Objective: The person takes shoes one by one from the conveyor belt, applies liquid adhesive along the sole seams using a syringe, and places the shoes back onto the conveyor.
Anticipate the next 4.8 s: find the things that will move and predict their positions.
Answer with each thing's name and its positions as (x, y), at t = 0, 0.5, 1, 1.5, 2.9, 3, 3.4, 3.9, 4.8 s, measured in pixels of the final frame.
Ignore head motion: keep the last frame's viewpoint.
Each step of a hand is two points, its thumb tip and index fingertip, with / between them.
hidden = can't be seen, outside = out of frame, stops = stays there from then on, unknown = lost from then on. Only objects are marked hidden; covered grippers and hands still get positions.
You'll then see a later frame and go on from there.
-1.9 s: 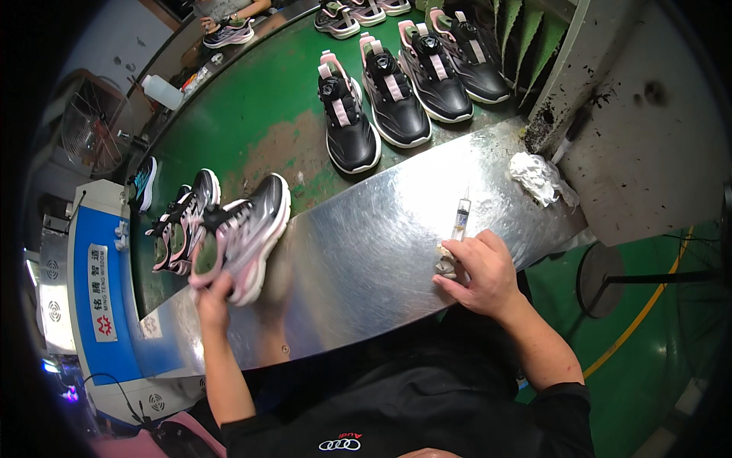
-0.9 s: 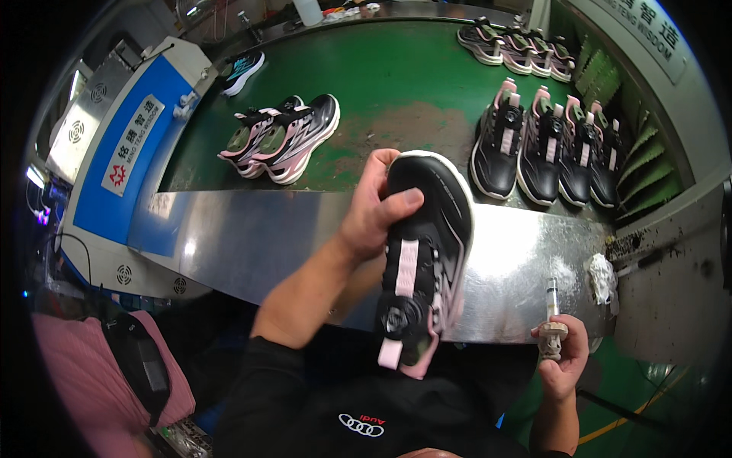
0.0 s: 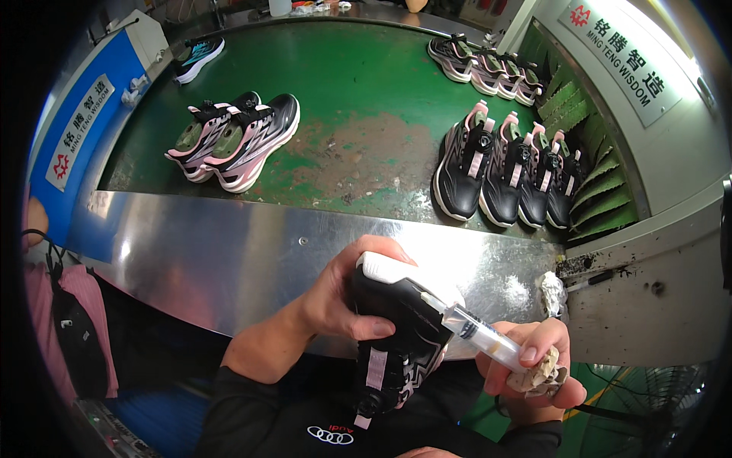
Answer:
glue syringe with wrapped grip: (489, 341) (483, 336) (480, 332) (472, 335) (450, 389) (449, 388) (441, 385) (426, 367) (419, 382)
black and pink sneaker: (400, 330) (395, 330) (388, 316) (385, 301) (362, 296) (363, 295) (329, 297) (295, 303) (324, 334)
left hand: (388, 333)/(402, 256) (384, 332)/(399, 257) (369, 309)/(381, 234) (351, 259)/(374, 216) (323, 202)/(357, 204) (327, 200)/(360, 202) (290, 199)/(316, 199) (235, 266)/(249, 254) (301, 411)/(308, 367)
right hand: (585, 405)/(518, 359) (580, 401)/(509, 354) (555, 407)/(502, 353) (528, 401)/(485, 356) (486, 440)/(461, 406) (484, 440)/(459, 406) (468, 438)/(452, 404) (433, 424)/(434, 388) (428, 443)/(428, 406)

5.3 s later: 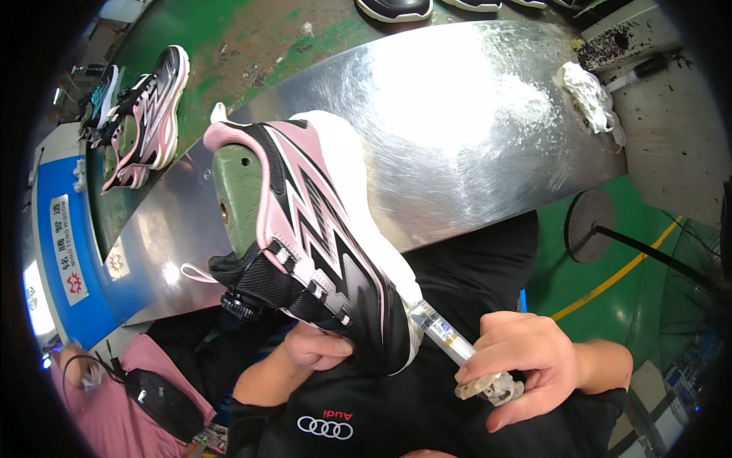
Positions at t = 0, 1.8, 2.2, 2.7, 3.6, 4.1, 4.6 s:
glue syringe with wrapped grip: (448, 341) (515, 321) (579, 298) (494, 130) (480, 135) (482, 135) (538, 169)
black and pink sneaker: (315, 240) (375, 186) (344, 213) (256, 171) outside stops
black and pink sneaker: (154, 111) (154, 111) (154, 111) (154, 111) (154, 111) (166, 131) (257, 173)
left hand: (343, 351)/(368, 284) (449, 250)/(483, 209) (428, 297)/(457, 261) (258, 281)/(270, 211) (135, 183)/(125, 178) (143, 166)/(123, 140) (183, 188)/(177, 162)
right hand: (483, 427)/(463, 381) (485, 359)/(492, 355) (510, 363)/(546, 343) (470, 191)/(487, 150) (456, 196)/(472, 159) (456, 194)/(472, 159) (516, 206)/(532, 160)

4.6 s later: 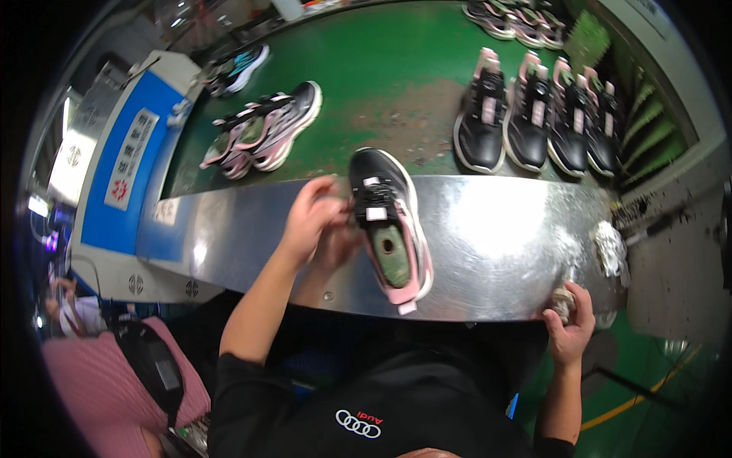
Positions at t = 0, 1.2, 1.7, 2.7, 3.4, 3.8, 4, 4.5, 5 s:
glue syringe with wrapped grip: (564, 292) (491, 300) (464, 290) (489, 304) (483, 342) (484, 349) (483, 348) (474, 328) (455, 326)
black and pink sneaker: (390, 227) (413, 279) (408, 282) (402, 241) (408, 243) (408, 252) (403, 254) (361, 263) (352, 282)
left hand: (336, 204)/(333, 181) (400, 282)/(407, 203) (393, 291)/(402, 212) (364, 211)/(418, 182) (346, 175)/(388, 168) (351, 167)/(386, 164) (348, 166)/(379, 163) (292, 211)/(307, 206) (275, 294)/(287, 269)
right hand: (544, 311)/(563, 286) (595, 397)/(519, 326) (564, 405)/(488, 319) (526, 379)/(496, 327) (516, 410)/(493, 367) (506, 413)/(492, 371) (503, 411)/(490, 371) (481, 390)/(479, 352) (454, 385)/(459, 348)

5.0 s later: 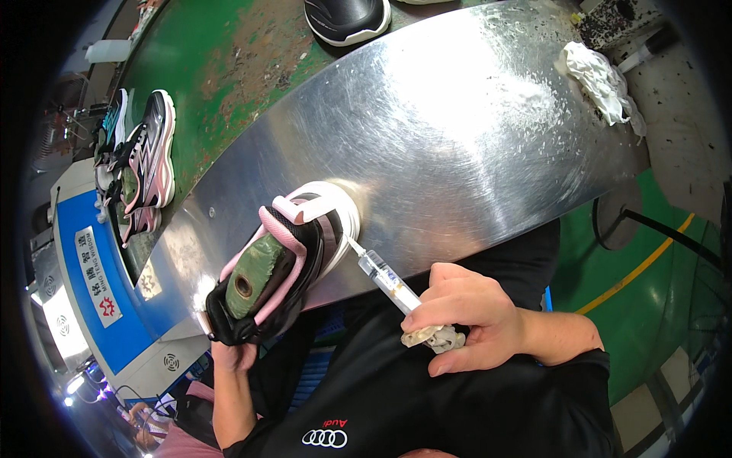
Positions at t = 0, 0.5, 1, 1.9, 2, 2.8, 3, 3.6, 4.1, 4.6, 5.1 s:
glue syringe with wrapped grip: (396, 290) (390, 317) (443, 387) (521, 381) (518, 374) (549, 367) (549, 263) (457, 154) (475, 157) (462, 158) (489, 168)
black and pink sneaker: (284, 263) (304, 266) (308, 274) (352, 265) (344, 266) (313, 245) (297, 286) (209, 54) (255, 15) stops
black and pink sneaker: (152, 151) (152, 151) (152, 151) (152, 151) (152, 151) (152, 151) (152, 151) (152, 151) (152, 151) (159, 146) (231, 223)
left hand: (226, 321)/(229, 284) (305, 366)/(307, 302) (353, 364)/(381, 309) (433, 298)/(444, 267) (435, 297)/(446, 271) (434, 299)/(467, 260) (364, 365)/(397, 303) (212, 100)/(224, 88) (182, 164)/(179, 166) (162, 162)/(140, 152) (268, 334)/(214, 272)
right hand: (426, 370)/(407, 326) (422, 415)/(401, 358) outside/(446, 432) (486, 442)/(494, 428) (485, 423)/(491, 417) (485, 405)/(494, 422) (502, 321)/(527, 297) (446, 227)/(448, 182) (457, 233)/(462, 184) (446, 231)/(448, 187) (469, 238)/(477, 192)

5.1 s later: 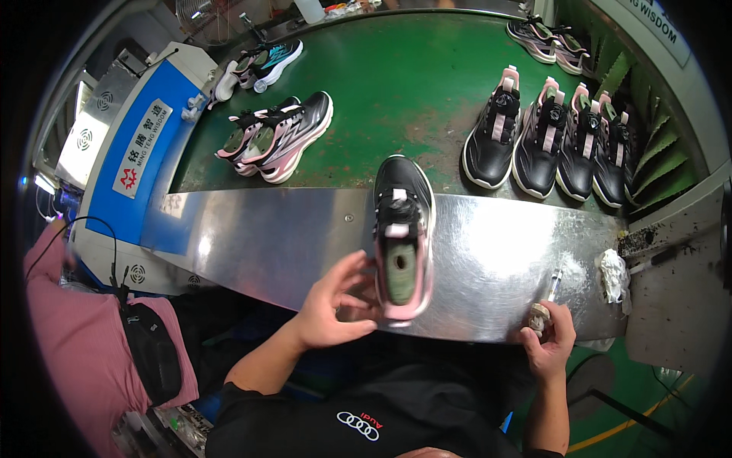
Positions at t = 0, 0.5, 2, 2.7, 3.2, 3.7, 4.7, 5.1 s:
glue syringe with wrapped grip: (549, 298) (564, 324) (488, 312) (496, 310) (484, 337) (480, 358) (469, 329) (457, 330)
black and pink sneaker: (403, 238) (413, 239) (411, 291) (402, 263) (402, 249) (401, 256) (350, 259) (341, 280)
left hand: (370, 324)/(359, 256) (395, 170)/(390, 171) (401, 301)/(418, 222) (372, 233)/(406, 186) (359, 195)/(400, 172) (344, 173)/(381, 167) (293, 217)/(314, 210) (276, 287)/(287, 263)
right hand: (520, 330)/(538, 306) (547, 348)/(562, 320) (578, 425)/(510, 344) (532, 398)/(505, 338) (510, 408)/(493, 363) (500, 422)/(488, 381) (469, 391)/(470, 353) (451, 389)/(455, 353)

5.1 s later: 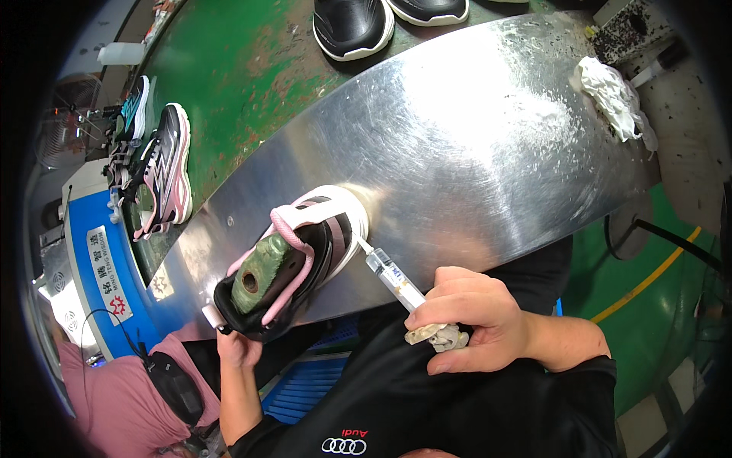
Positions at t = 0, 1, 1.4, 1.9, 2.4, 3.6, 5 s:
glue syringe with wrapped grip: (403, 287) (468, 407) (527, 418) (527, 387) (514, 363) (454, 166) (497, 179)
black and pink sneaker: (292, 263) (332, 283) (360, 277) (361, 271) (334, 250) (221, 34) (285, 13)
black and pink sneaker: (168, 166) (168, 166) (168, 166) (168, 166) (168, 166) (168, 166) (259, 210)
left hand: (235, 317)/(235, 284) (375, 363)/(409, 312) (427, 331)/(454, 307) (445, 305)/(453, 279) (428, 300)/(469, 249) (280, 69)/(290, 80) (211, 219)/(211, 200)
right hand: (427, 374)/(412, 324) outside/(468, 452) outside (489, 441)/(500, 429) (488, 391)/(483, 396) (444, 233)/(444, 192) (464, 240)/(479, 186)

